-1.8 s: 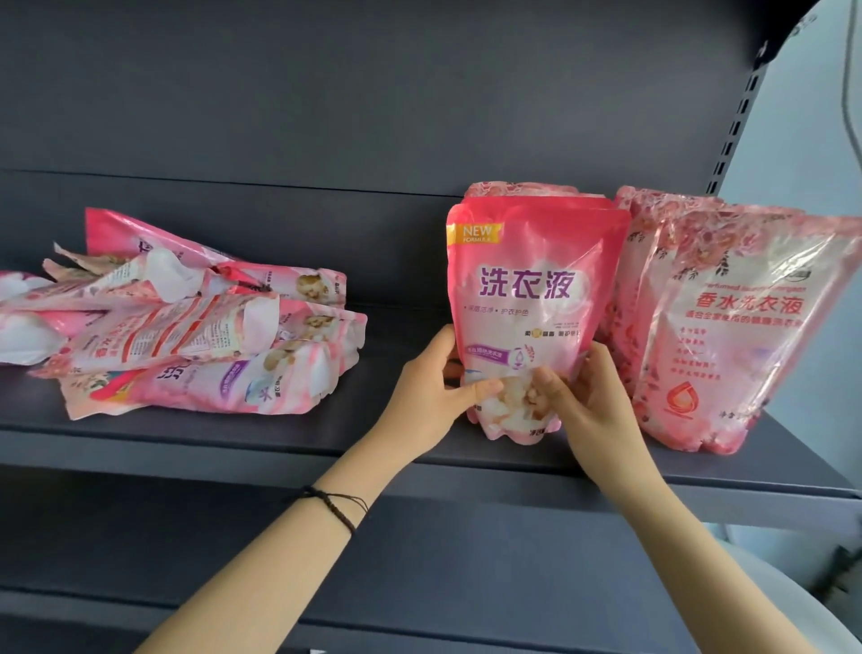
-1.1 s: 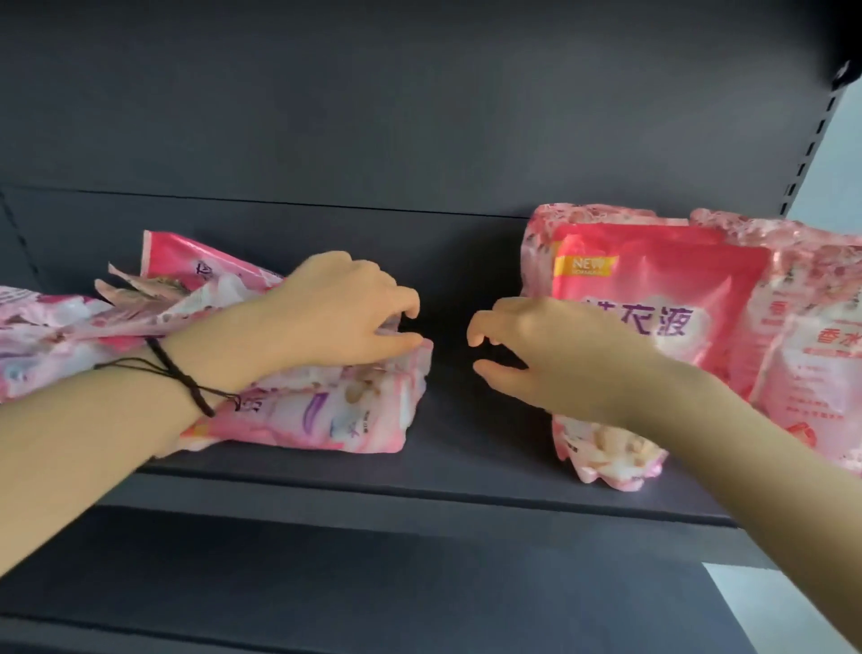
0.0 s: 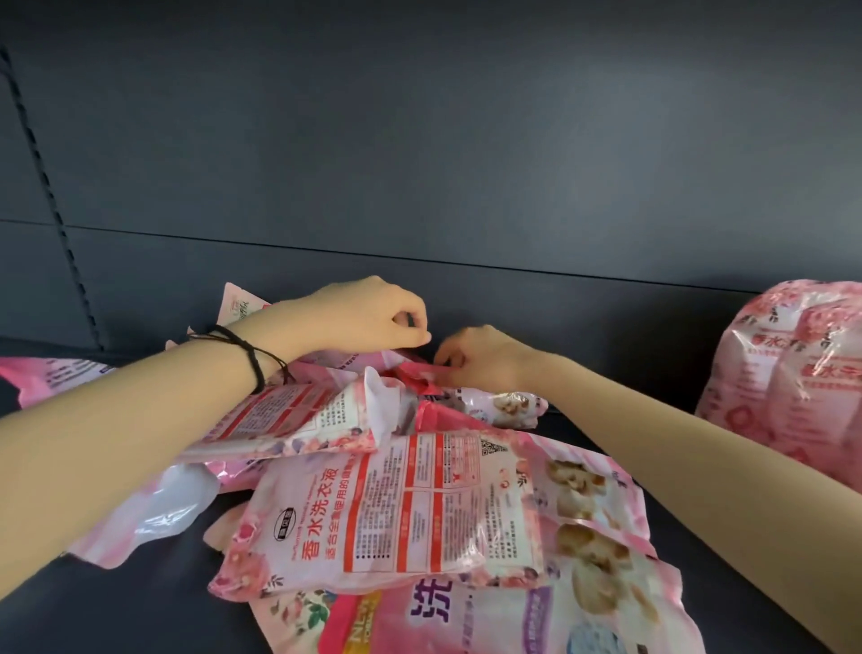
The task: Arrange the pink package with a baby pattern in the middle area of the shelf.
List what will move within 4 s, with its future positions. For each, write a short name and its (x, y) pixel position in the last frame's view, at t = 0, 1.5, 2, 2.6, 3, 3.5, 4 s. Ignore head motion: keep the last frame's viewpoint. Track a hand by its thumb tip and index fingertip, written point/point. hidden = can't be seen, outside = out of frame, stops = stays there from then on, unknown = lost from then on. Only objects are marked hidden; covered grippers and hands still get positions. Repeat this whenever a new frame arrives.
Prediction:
pink baby-pattern detergent pouch: (465, 399) (620, 360) (625, 354) (642, 343) stops
pink baby-pattern detergent pouch: (559, 479) (559, 479) (559, 479) (559, 479) (559, 479) (554, 466) (565, 388)
left hand: (433, 333)/(427, 336) (590, 297)/(585, 295) (571, 342)/(571, 339) (536, 389)/(514, 383) (462, 397)/(449, 388) (444, 366)/(433, 374) (536, 310)/(534, 306)
right hand: (418, 374)/(440, 380) (674, 359)/(661, 353) (668, 366)/(646, 359) (608, 359)/(590, 360) (546, 414)/(525, 409) (446, 412)/(450, 414) (587, 302)/(597, 308)

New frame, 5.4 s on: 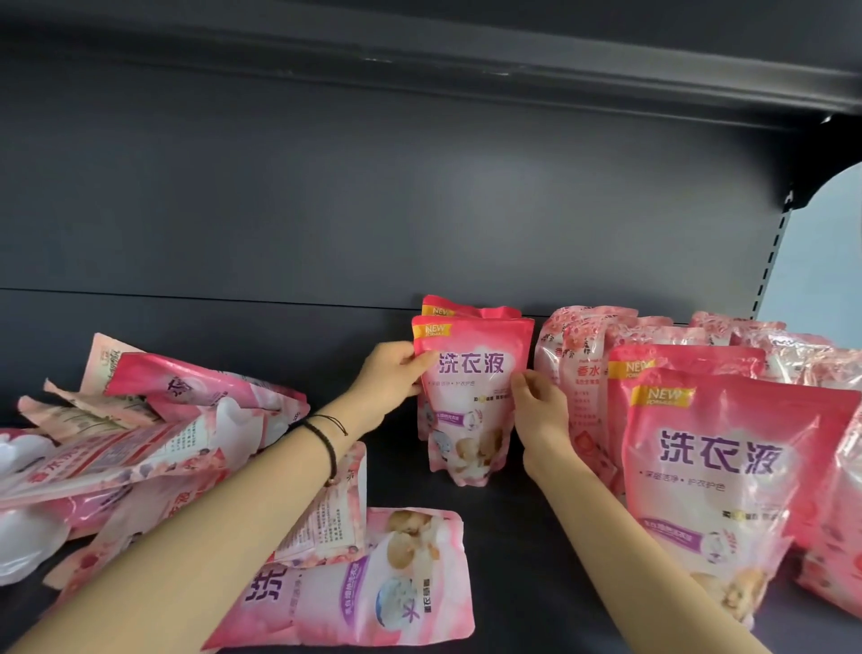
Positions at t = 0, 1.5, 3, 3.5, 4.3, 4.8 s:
pink baby-pattern detergent pouch: (470, 398) (420, 351) stops
pale pink perfume detergent pouch: (323, 519) (353, 484) (343, 400) (445, 388) (482, 412) (482, 412)
left hand: (432, 351)/(434, 364) (421, 367)/(420, 378) (321, 366)/(337, 364) (409, 353)/(428, 350) (406, 414)/(410, 410) (288, 553)/(303, 532)
right hand: (519, 372)/(509, 370) (394, 366)/(402, 398) (412, 354)/(422, 355) (508, 354)/(490, 355) (498, 371)/(492, 321) (349, 506)/(346, 497)

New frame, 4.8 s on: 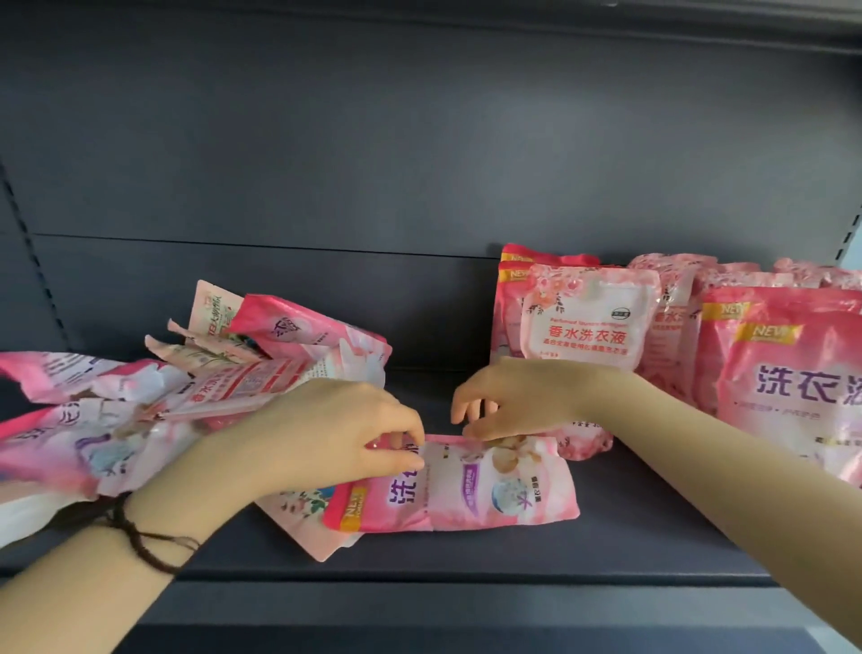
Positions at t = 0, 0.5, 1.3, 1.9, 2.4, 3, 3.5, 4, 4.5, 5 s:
pink baby-pattern detergent pouch: (455, 485) (466, 466) (525, 395) (598, 398) (598, 390) (584, 293) stops
pink baby-pattern detergent pouch: (310, 330) (310, 330) (310, 330) (310, 330) (310, 330) (310, 330) (310, 330) (290, 328) (325, 303) (340, 263)
left hand: (429, 457)/(430, 444) (396, 431)/(390, 413) (487, 378)/(486, 368) (579, 433)/(561, 374) (585, 425)/(560, 365) (459, 446)/(437, 431) (242, 345)/(222, 344) (266, 306)/(259, 312) (310, 262)/(308, 262) (291, 270)/(298, 262)
right hand: (462, 427)/(452, 422) (458, 402)/(450, 415) (590, 376)/(568, 371) (631, 435)/(650, 389) (635, 443)/(675, 375) (553, 452)/(539, 441) (363, 376)/(360, 365) (308, 308)/(314, 293) (338, 282)/(337, 291) (357, 226)/(350, 240)

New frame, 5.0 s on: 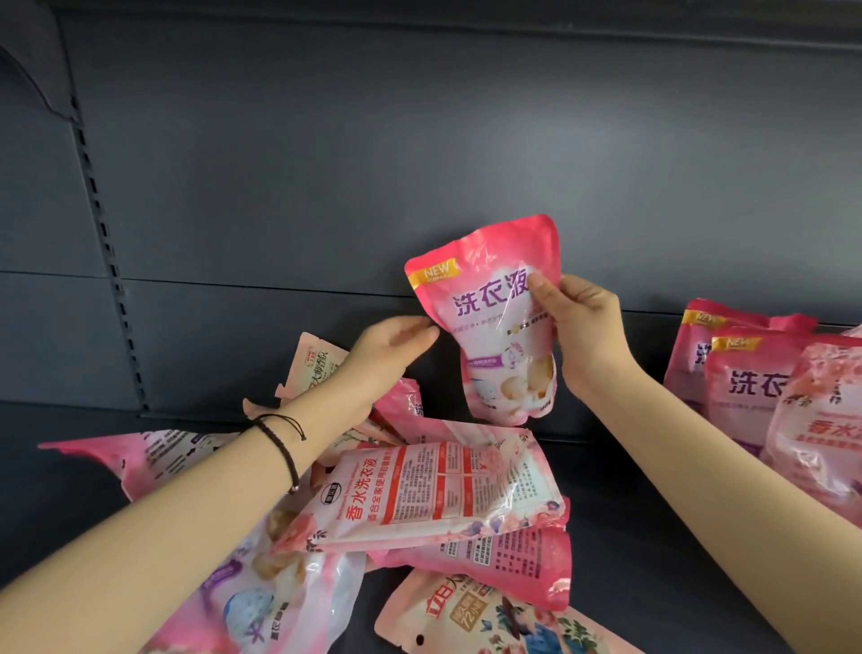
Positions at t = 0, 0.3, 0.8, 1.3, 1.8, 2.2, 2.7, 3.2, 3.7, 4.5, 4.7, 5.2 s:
pink baby-pattern detergent pouch: (496, 321) (531, 280) (778, 333) outside outside outside outside outside stops
pink detergent pouch with purple print: (404, 407) (404, 407) (404, 407) (404, 407) (404, 407) (404, 407) (404, 407) (404, 407) (404, 407) (411, 416) (425, 412) (461, 368)
left hand: (437, 329)/(435, 317) (469, 245)/(521, 268) (752, 256)/(785, 251) outside outside outside outside outside/(826, 548) (506, 519)/(457, 495) (416, 386)/(400, 399) (413, 382)/(392, 388) (441, 298)/(433, 303)
right hand: (529, 279)/(525, 297) (580, 224)/(571, 253) outside outside outside outside outside outside (700, 514)/(650, 472) (453, 388)/(457, 387) (450, 381)/(459, 391) (497, 343)/(482, 352)

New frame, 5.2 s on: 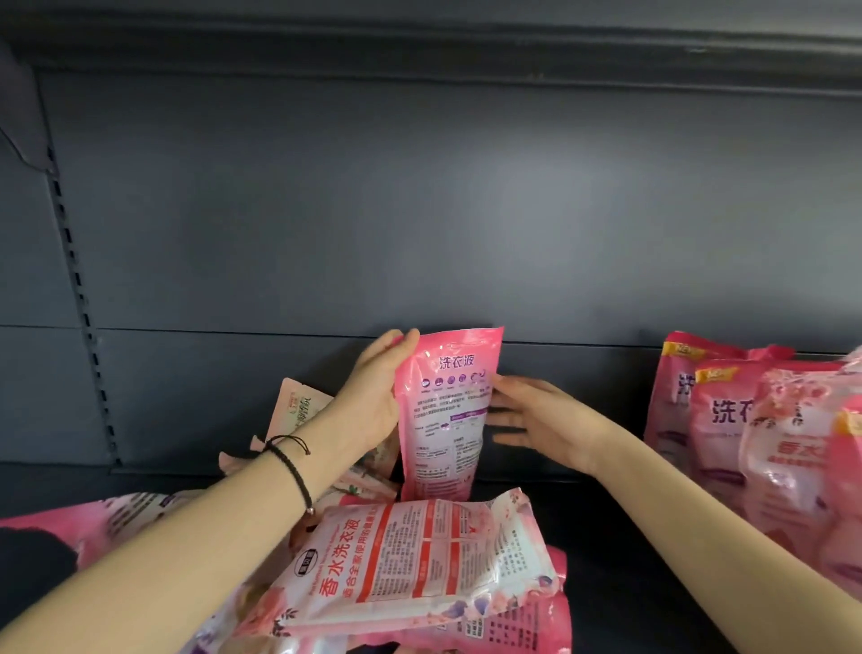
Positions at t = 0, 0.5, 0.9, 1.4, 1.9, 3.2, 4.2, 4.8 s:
pink detergent pouch with purple print: (447, 411) (533, 413) (541, 417) (524, 345) stops
pale pink perfume detergent pouch: (404, 564) (404, 564) (404, 564) (404, 564) (404, 564) (547, 377) (572, 464) (559, 435)
left hand: (426, 337)/(418, 342) (494, 327)/(492, 345) (516, 326)/(508, 346) (450, 433)/(445, 431) (366, 551)/(339, 531) (495, 347)/(514, 340) (526, 432)/(540, 423) (435, 530)/(407, 495)
right hand: (484, 381)/(470, 390) (577, 387)/(585, 393) (583, 392)/(587, 391) (530, 419)/(514, 418) (434, 492)/(436, 491) (614, 289)/(611, 318) (613, 425)/(607, 413) (596, 462)/(572, 447)

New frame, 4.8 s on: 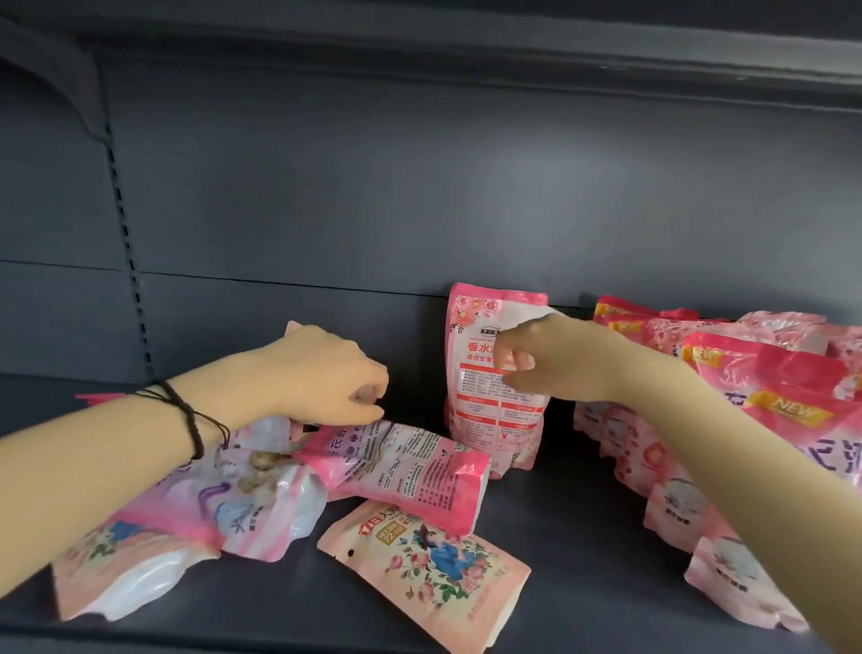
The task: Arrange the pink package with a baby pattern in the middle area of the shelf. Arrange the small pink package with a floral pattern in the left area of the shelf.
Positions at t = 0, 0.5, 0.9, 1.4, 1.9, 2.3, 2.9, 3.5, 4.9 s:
pink baby-pattern detergent pouch: (397, 472) (397, 472) (346, 473) (364, 412) (404, 410) (488, 411) (508, 413) (532, 410) (532, 410)
small peach-pink floral pouch: (428, 570) (428, 570) (428, 570) (428, 570) (428, 570) (428, 570) (428, 570) (428, 570) (537, 480)
left hand: (387, 411)/(373, 397) (310, 411)/(287, 400) (295, 418)/(307, 419) (332, 400)/(349, 378) (415, 344)/(413, 343) (481, 398)/(483, 390) (491, 403)/(480, 387) (415, 540)/(393, 515) (499, 482)/(506, 470)
right hand: (506, 372)/(494, 366) (373, 418)/(374, 414) (271, 456)/(307, 458) (379, 336)/(386, 369) (454, 370)/(453, 387) (533, 396)/(517, 408) (550, 382)/(555, 369) (479, 503)/(472, 494) (591, 480)/(578, 474)

